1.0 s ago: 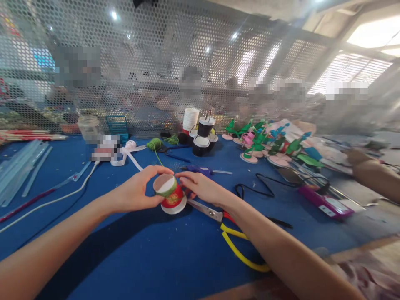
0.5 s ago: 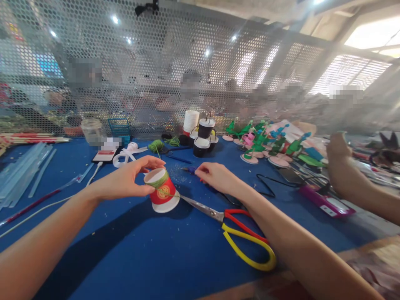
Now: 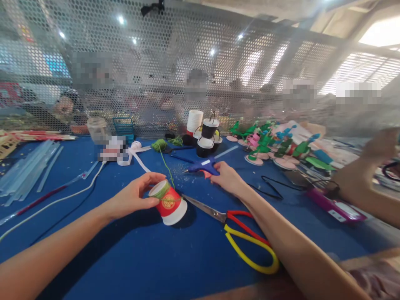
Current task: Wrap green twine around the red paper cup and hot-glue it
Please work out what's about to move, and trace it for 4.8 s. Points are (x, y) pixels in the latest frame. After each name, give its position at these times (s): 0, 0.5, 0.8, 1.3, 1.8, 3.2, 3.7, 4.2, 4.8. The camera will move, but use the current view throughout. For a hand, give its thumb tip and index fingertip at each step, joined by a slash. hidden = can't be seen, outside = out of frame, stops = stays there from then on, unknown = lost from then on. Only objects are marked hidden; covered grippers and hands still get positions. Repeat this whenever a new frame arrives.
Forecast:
red paper cup: (169, 203) (166, 196) (166, 196) (165, 195) (165, 196) (166, 200) stops
blue hot glue gun: (206, 167) (204, 182) (201, 195) (199, 199) (197, 201) (203, 191) (202, 191) (195, 204) (202, 188)
right hand: (211, 177)/(210, 170) (195, 197)/(194, 199) (193, 204)/(194, 205) (192, 206)/(196, 207) (192, 206)/(196, 209) (193, 202)/(197, 208) (196, 208)/(195, 209) (192, 211)/(192, 214) (191, 197)/(195, 205)

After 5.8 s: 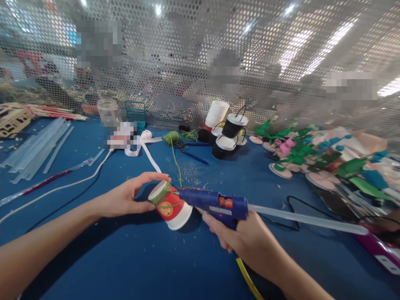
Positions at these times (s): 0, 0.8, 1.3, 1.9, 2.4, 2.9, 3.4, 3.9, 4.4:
red paper cup: (171, 206) (170, 205) (170, 204) (167, 202) (165, 201) (165, 213) (168, 220) stops
blue hot glue gun: (217, 203) (214, 200) (214, 207) (224, 171) (213, 173) (219, 181) stops
green twine: (177, 163) (177, 163) (177, 163) (177, 163) (177, 163) (176, 168) (178, 173) (178, 174) (175, 170)
left hand: (157, 204)/(169, 179) (157, 205)/(168, 180) (157, 203)/(168, 178) (155, 202)/(165, 176) (152, 200)/(163, 173) (153, 210)/(167, 178) (156, 215)/(171, 186) stops
right hand: (202, 213)/(213, 230) (201, 211)/(208, 223) (200, 218)/(203, 220) (217, 176)/(220, 185) (216, 176)/(228, 188) (177, 209)/(182, 214) (182, 201)/(184, 206) (183, 194)/(185, 201) (178, 194)/(182, 201)

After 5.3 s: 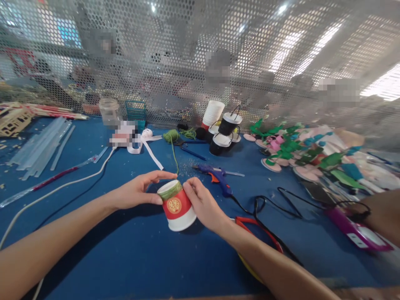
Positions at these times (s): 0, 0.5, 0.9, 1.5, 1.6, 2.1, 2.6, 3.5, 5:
red paper cup: (177, 206) (184, 190) (179, 183) (178, 188) (177, 189) (175, 191) (178, 191) (178, 188) (172, 177)
green twine: (176, 163) (176, 155) (174, 150) (176, 151) (176, 152) (176, 152) (176, 154) (174, 149) (174, 149)
left hand: (164, 201)/(176, 176) (158, 157)/(151, 174) (184, 182)/(179, 169) (179, 187)/(180, 171) (177, 187)/(180, 169) (180, 184)/(181, 174) (180, 186)/(182, 173) (179, 185)/(183, 171) (172, 175)/(174, 160)
right hand: (184, 182)/(186, 192) (196, 172)/(197, 181) (191, 167)/(191, 175) (186, 173)/(188, 181) (186, 174)/(187, 182) (183, 176)/(185, 183) (190, 176)/(186, 179) (194, 170)/(191, 172) (200, 180)/(199, 185)

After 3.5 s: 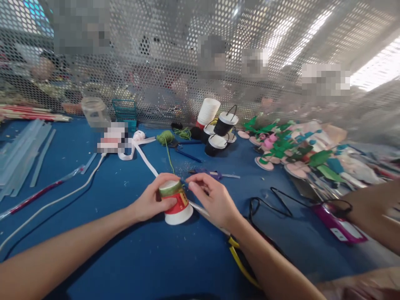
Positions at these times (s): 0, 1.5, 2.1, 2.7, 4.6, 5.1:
red paper cup: (176, 202) (169, 189) (168, 188) (167, 188) (166, 191) (166, 191)
blue hot glue gun: (211, 174) (209, 182) (205, 193) (204, 193) hidden hidden
left hand: (177, 199)/(181, 181) (169, 188)/(170, 169) (168, 187)/(170, 169) (168, 188)/(170, 169) (164, 190)/(167, 171) (164, 191)/(167, 172)
right hand: (192, 181)/(188, 183) (199, 194)/(197, 196) (195, 201)/(192, 202) (195, 201)/(192, 203) unknown

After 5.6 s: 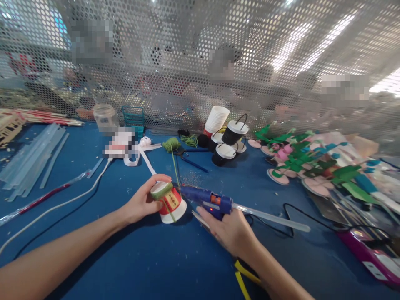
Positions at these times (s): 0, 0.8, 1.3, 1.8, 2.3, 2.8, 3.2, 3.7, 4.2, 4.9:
red paper cup: (169, 202) (168, 201) (169, 203) (169, 202) (169, 201) (168, 196) (167, 197) (172, 210) (175, 216) (178, 219)
blue hot glue gun: (209, 200) (207, 209) (209, 202) (209, 200) (231, 179) (227, 188) stops
left hand: (166, 201)/(170, 182) (167, 202)/(171, 182) (166, 203)/(171, 183) (166, 204)/(170, 182) (166, 205)/(170, 184) (165, 199)/(167, 176) (167, 201)/(170, 178) (169, 213)/(178, 189) (172, 217)/(180, 191) (173, 222)/(182, 196)
right hand: (198, 209)/(197, 208) (196, 217)/(194, 218) (198, 212)/(200, 222) (196, 209)/(199, 215) (223, 182)/(228, 191) (206, 192)/(212, 193) (178, 205)/(181, 211) (190, 200)/(189, 207) (191, 199)/(189, 205) (188, 196)/(189, 205)

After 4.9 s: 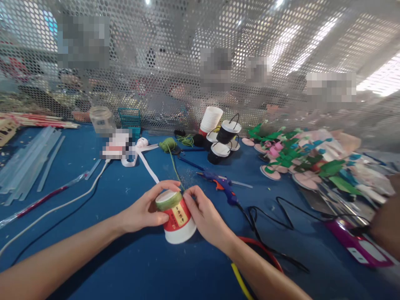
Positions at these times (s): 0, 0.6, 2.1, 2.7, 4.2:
red paper cup: (176, 216) (178, 205) (178, 207) (174, 197) (170, 195)
blue hot glue gun: (222, 184) (222, 184) (222, 184) (222, 184) (212, 198)
left hand: (171, 219)/(179, 194) (181, 205)/(177, 185) (180, 201)/(179, 191) (172, 196)/(173, 182) (168, 190)/(172, 173)
right hand: (185, 194)/(186, 203) (189, 190)/(189, 196) (187, 193)/(187, 198) (194, 202)/(191, 211) (201, 208)/(200, 208)

